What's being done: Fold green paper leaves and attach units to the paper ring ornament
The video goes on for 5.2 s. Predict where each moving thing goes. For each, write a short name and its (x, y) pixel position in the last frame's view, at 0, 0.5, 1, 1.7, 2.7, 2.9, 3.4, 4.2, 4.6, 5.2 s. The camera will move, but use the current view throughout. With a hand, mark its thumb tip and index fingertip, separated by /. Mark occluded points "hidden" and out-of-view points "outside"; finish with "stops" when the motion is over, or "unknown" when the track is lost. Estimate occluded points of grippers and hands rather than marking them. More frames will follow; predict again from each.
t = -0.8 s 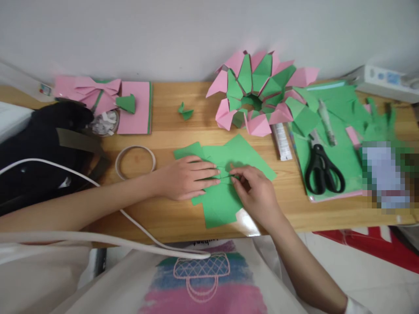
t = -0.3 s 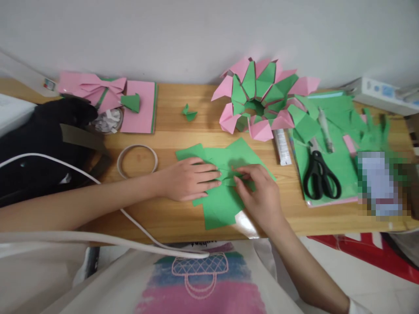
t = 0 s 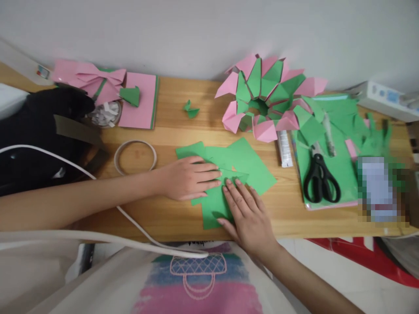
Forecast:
small folded green paper leaf: (228, 176) (228, 175) (228, 174) (228, 174) (229, 174) (229, 175) (227, 175) (225, 173) (228, 175) (239, 185)
left hand: (211, 194)/(219, 185) (208, 194)/(219, 185) (205, 194)/(218, 187) (193, 189)/(207, 195) (197, 200)/(214, 186) (198, 198)/(214, 186) (199, 196)/(214, 186) (205, 187)/(211, 184) (216, 174)/(220, 171) (231, 181)/(237, 179)
right hand: (217, 217)/(222, 189) (219, 221)/(222, 187) (219, 219)/(223, 187) (219, 219)/(223, 186) (234, 214)/(239, 188) (232, 217)/(240, 189) (215, 230)/(225, 189) (231, 220)/(234, 193) (240, 191)/(234, 181) (255, 197)/(253, 181)

